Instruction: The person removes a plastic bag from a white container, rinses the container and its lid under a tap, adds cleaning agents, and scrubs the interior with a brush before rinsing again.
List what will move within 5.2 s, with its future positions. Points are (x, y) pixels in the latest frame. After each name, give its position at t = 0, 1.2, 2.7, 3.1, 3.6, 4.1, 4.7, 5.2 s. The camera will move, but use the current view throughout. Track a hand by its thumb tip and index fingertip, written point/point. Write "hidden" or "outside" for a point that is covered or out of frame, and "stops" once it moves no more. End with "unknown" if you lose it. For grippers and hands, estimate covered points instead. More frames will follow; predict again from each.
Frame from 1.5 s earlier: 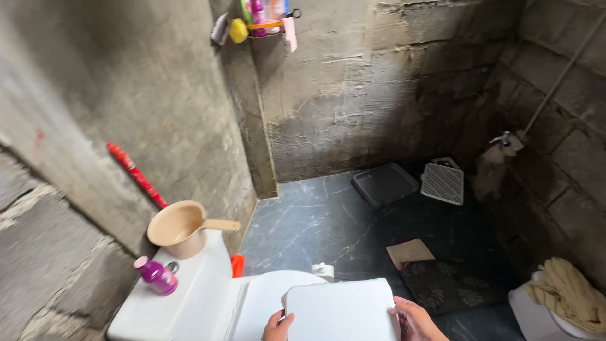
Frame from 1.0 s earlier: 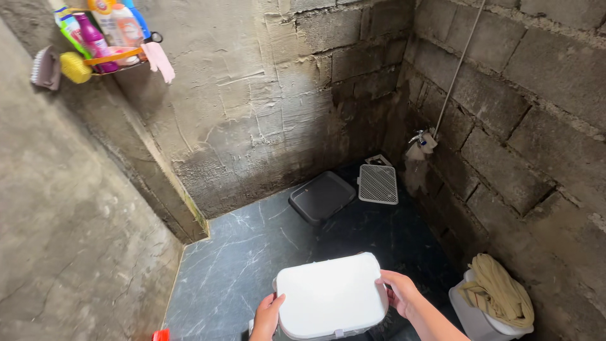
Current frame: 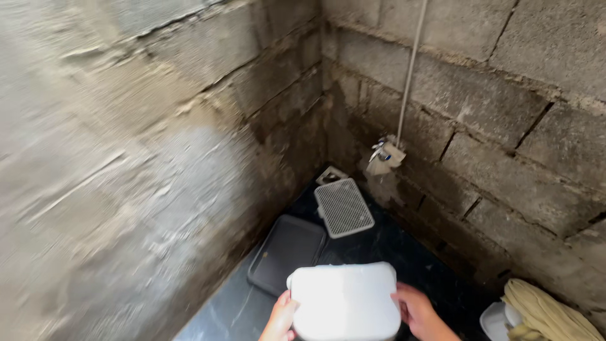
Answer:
white plastic bin: (345, 308) (330, 262) (325, 270) (328, 268) (328, 267) (328, 265) (331, 267) (332, 269)
white hinged bin lid with frame: (345, 300) (336, 271) (341, 256) (337, 257) (327, 271) stops
left hand: (297, 300)/(294, 288) (314, 255)/(315, 250) (337, 252)/(334, 249) (332, 257)/(330, 254) (328, 273)/(331, 269) (350, 269)/(356, 267) (360, 279)/(361, 281) (361, 279)/(362, 280)
right hand: (393, 293)/(390, 285) (359, 279)/(370, 277) (360, 281)/(363, 280) (363, 280)/(365, 277) (363, 281)/(361, 281) (354, 283)/(358, 282) (362, 287)/(360, 285) (365, 292)/(362, 289)

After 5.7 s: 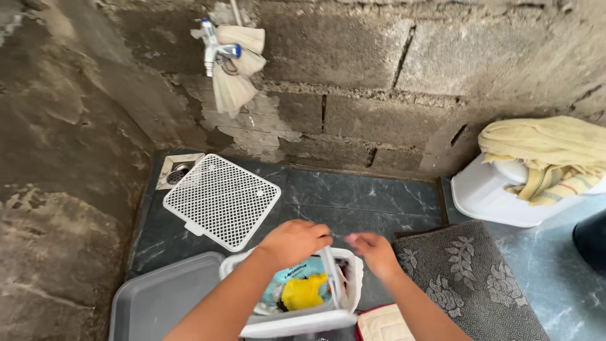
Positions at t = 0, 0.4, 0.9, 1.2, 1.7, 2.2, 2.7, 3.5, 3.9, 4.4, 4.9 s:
white plastic bin: (303, 289) (303, 289) (303, 289) (303, 289) (304, 291) (269, 334) stops
white hinged bin lid with frame: (289, 308) (229, 293) (314, 162) (312, 192) (295, 190) stops
white plastic bag of trash: (305, 286) (305, 286) (305, 286) (305, 286) (309, 284) (301, 289) (292, 289) (277, 308) (284, 302) (287, 297) (289, 300)
left hand: (311, 249)/(323, 243) (242, 187)/(245, 183) (264, 188)/(258, 186) (269, 204)/(266, 210) (250, 272)/(255, 278) (251, 291)/(249, 292) (244, 271)/(247, 275) (273, 256)/(272, 241) (294, 260)/(291, 240) (299, 250)/(293, 245) (299, 262)/(290, 257)
right hand: (356, 239)/(353, 239) (377, 260)/(376, 263) (381, 285)/(376, 289) (371, 283)/(363, 285) (370, 275)/(369, 275) (371, 276)/(372, 276) (352, 260)/(351, 255) (327, 251)/(330, 242) (313, 248)/(313, 235) (302, 250)/(305, 245) (312, 252)/(312, 254)

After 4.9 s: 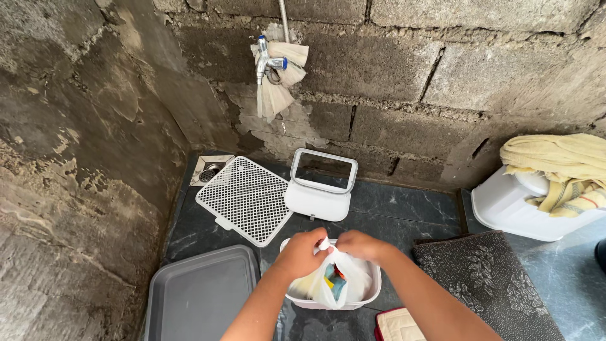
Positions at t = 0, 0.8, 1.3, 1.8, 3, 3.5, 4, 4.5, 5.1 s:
white plastic bin: (330, 284) (330, 284) (330, 284) (330, 284) (330, 284) (330, 284) (330, 284) (321, 270) (334, 270)
white plastic bag of trash: (330, 277) (326, 270) (326, 270) (320, 274) (320, 275) (322, 268) (322, 269) (317, 263) (421, 214)
left hand: (331, 251)/(322, 246) (301, 234)/(293, 233) (286, 241)/(278, 244) (327, 248)/(326, 241) (326, 251)/(318, 249) (293, 234)/(288, 235) (326, 240)/(324, 238) (301, 299)/(305, 297) (329, 307)/(334, 301)
right hand: (337, 246)/(337, 249) (365, 286)/(369, 290) (394, 301)/(394, 304) (325, 257)/(323, 248) (332, 266)/(335, 249) (358, 283)/(356, 282) (342, 265)/(343, 252) (326, 240)/(325, 238) (475, 131)/(472, 126)

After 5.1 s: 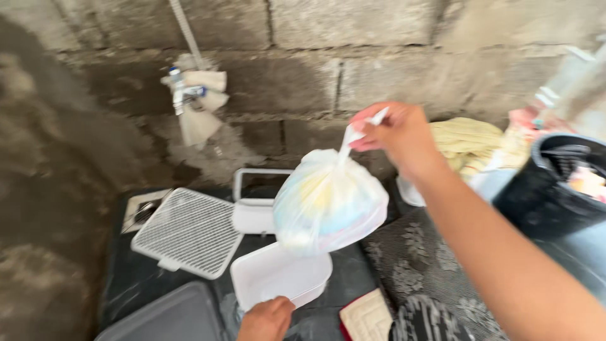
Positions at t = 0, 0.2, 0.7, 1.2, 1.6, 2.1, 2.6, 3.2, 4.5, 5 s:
white plastic bin: (281, 276) (284, 270) (283, 268) (276, 276) (279, 281) (275, 281) (306, 241) (340, 189) stops
white plastic bag of trash: (329, 203) (409, 182) (518, 227) (499, 230) (484, 236) (484, 236) (484, 236) hidden hidden hidden
gray plastic tray: (166, 318) (166, 318) (166, 318) (166, 318) (166, 318) (166, 318) (166, 318) (166, 318) outside outside
left hand: (289, 314)/(292, 306) (308, 280)/(310, 273) (349, 271)/(352, 264) (335, 284)/(337, 278) (311, 337)/(312, 334) (237, 319)/(239, 318) (272, 270)/(273, 277) (294, 270)/(288, 271) (199, 328)/(186, 326) (184, 295)/(183, 295)
right hand: (360, 127)/(358, 123) (454, 103)/(451, 100) (539, 169)/(535, 168) (515, 219)/(544, 200) (412, 231)/(417, 205) (375, 240)/(373, 224) (356, 221)/(357, 211) (372, 246)/(371, 238) (278, 280)/(277, 274) (239, 227)/(241, 220)

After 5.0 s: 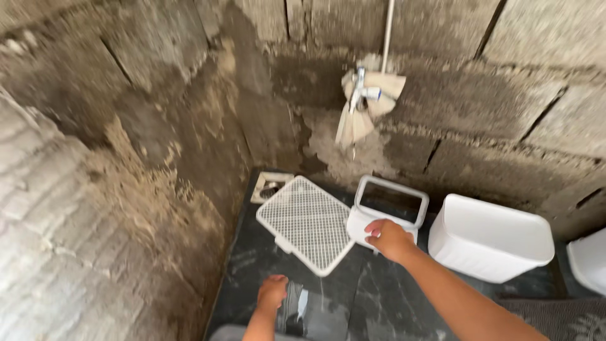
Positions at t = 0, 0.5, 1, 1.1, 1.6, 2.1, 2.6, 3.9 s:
white perforated plastic grid: (307, 224) (307, 224) (307, 224) (307, 224) (307, 224) (307, 224) (307, 224) (266, 220)
chrome tap handle with blue cap: (372, 93) (372, 93) (373, 81) (374, 85) (365, 99) (370, 94) stops
left hand: (286, 278)/(284, 277) (333, 235)/(332, 236) (348, 172)/(351, 173) (347, 172)/(351, 173) (335, 191)/(339, 190) (312, 250)/(312, 250) (318, 253)/(320, 253) (233, 226)/(235, 221)
right hand: (367, 240)/(369, 233) (361, 119)/(379, 108) (358, 81)/(373, 78) (352, 83)/(372, 80) (364, 105)/(366, 106) (339, 188)/(331, 186) (343, 195)/(337, 197) (345, 185)/(339, 186)

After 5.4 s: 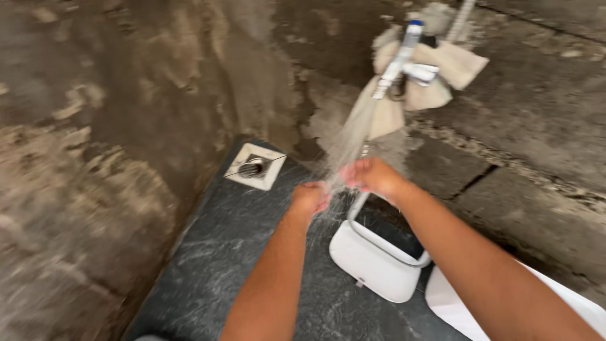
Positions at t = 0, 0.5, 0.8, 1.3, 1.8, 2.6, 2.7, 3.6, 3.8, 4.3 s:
chrome tap handle with blue cap: (422, 73) (422, 73) (422, 73) (422, 73) (422, 73) (404, 68) (404, 66) hidden hidden hidden
left hand: (322, 191)/(326, 188) (285, 285)/(283, 287) outside (254, 337)/outside (324, 177)/(324, 175) (297, 221)/(287, 212) (284, 227)/(274, 216) unknown
right hand: (358, 180)/(348, 176) (362, 263)/(360, 262) (351, 237)/(347, 234) (344, 220)/(339, 220) (346, 161)/(333, 152) (354, 87)/(372, 50) (338, 109)/(350, 68) unknown

